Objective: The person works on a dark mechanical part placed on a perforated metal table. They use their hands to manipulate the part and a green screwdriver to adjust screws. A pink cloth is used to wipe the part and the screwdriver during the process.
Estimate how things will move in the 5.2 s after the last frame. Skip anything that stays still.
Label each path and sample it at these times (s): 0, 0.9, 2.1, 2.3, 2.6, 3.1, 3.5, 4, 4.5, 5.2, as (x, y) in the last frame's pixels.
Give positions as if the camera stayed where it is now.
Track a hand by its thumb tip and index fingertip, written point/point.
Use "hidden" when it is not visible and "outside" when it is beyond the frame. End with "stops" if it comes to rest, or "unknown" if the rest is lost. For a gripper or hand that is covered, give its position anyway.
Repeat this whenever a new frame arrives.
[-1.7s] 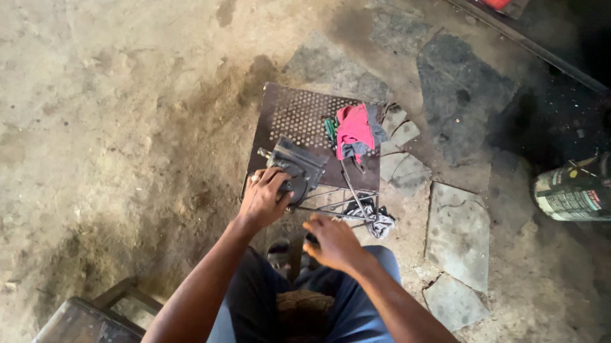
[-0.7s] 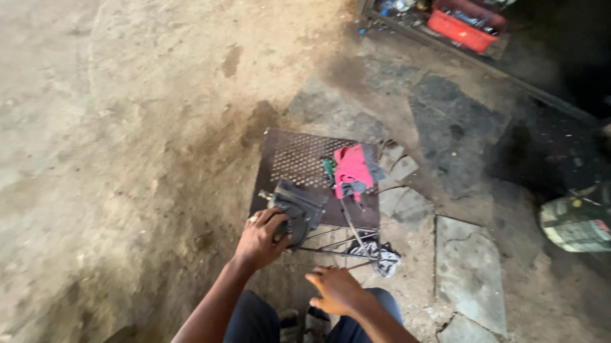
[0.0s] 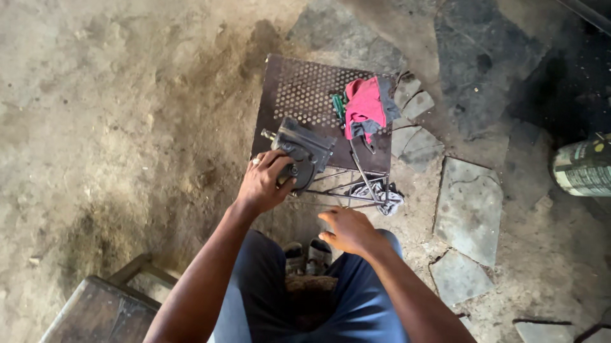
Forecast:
right hand: (322, 237)/(322, 215) (315, 232)/(316, 213) (476, 299)/(472, 299) (447, 277)/(441, 276) (371, 283)/(365, 288) outside (327, 152)/(328, 143) (314, 165)/(317, 153) (309, 163)/(314, 156) (308, 163)/(314, 156)

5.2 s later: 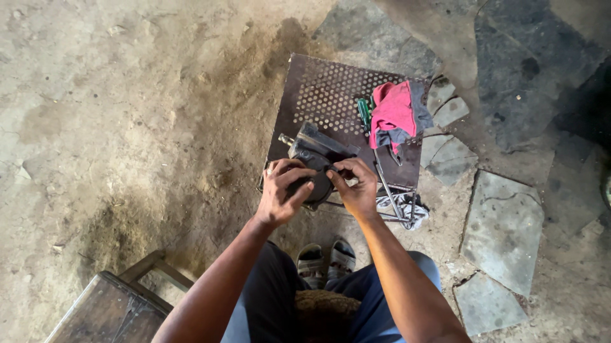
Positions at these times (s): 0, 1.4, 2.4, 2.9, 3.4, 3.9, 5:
left hand: (312, 187)/(311, 173) (311, 181)/(307, 174) (311, 182)/(312, 170) (312, 180)/(308, 172) (319, 186)/(310, 169) (317, 188)/(314, 167) (293, 171)/(290, 164)

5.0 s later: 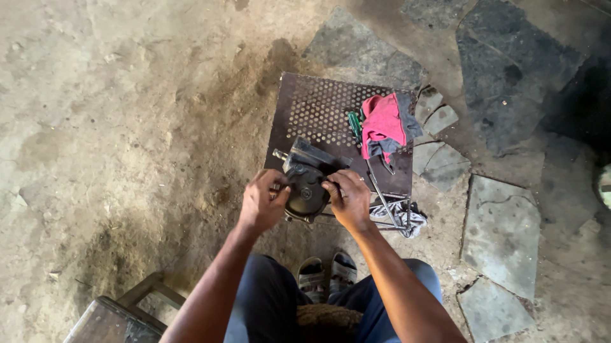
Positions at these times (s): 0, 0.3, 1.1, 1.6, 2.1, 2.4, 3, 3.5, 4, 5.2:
left hand: (287, 188)/(284, 182) (289, 204)/(275, 205) (290, 198)/(280, 220) (287, 198)/(277, 207) (286, 200)/(277, 214) (287, 199)/(276, 213) (286, 200)/(278, 219) (287, 198)/(276, 211) stops

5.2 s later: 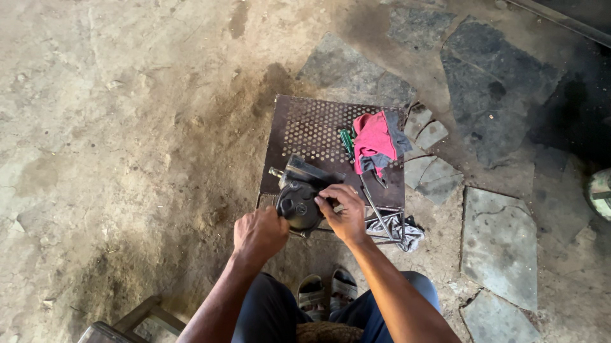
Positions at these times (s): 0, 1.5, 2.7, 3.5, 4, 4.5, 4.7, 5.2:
left hand: (281, 218)/(274, 229) (284, 223)/(272, 230) (284, 225)/(272, 231) (288, 226)/(274, 229) (286, 229)/(271, 229) stops
right hand: (319, 200)/(321, 193) (319, 204)/(321, 196) (321, 206)/(322, 194) (323, 206)/(325, 190) (323, 204)/(325, 196) (322, 203)/(324, 197) (322, 202)/(325, 196) (364, 167)/(368, 160)

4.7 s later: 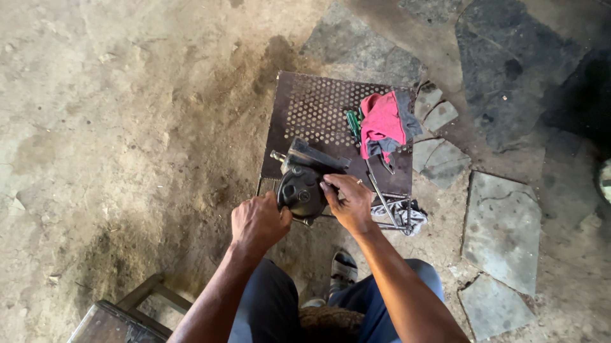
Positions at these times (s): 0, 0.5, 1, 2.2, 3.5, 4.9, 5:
left hand: (287, 210)/(270, 209) (286, 211)/(269, 210) (285, 214)/(269, 212) (289, 204)/(274, 214) (285, 199)/(280, 179) (285, 202)/(282, 193) (284, 202)/(282, 191)
right hand: (324, 182)/(327, 176) (370, 145)/(374, 137) (350, 147)/(347, 141) (334, 170)/(332, 164) (288, 202)/(286, 190) (354, 143)/(349, 137) (354, 143)/(348, 137)

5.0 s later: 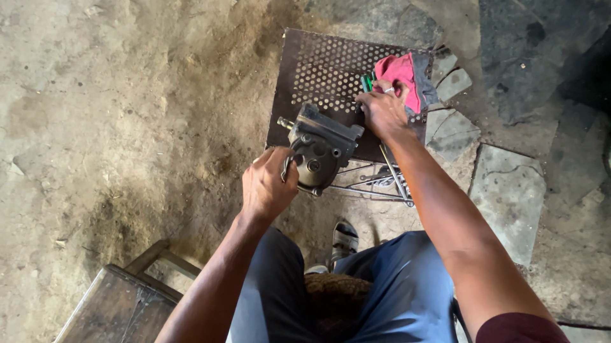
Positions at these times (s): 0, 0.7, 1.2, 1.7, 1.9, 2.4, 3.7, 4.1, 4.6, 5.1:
left hand: (293, 164)/(291, 153) (298, 165)/(292, 147) (299, 152)/(293, 135) (308, 137)/(299, 129) (309, 134)/(300, 128) (298, 133)/(290, 128) (301, 139)/(293, 130) (300, 139)/(293, 131) (298, 139)/(294, 128) (299, 138)/(299, 126)
right hand: (364, 108)/(358, 101) (301, 143)/(308, 134) (328, 137)/(315, 124) (345, 122)/(353, 113) (345, 123)/(352, 116) (349, 120)/(351, 118) (352, 124)/(349, 122) stops

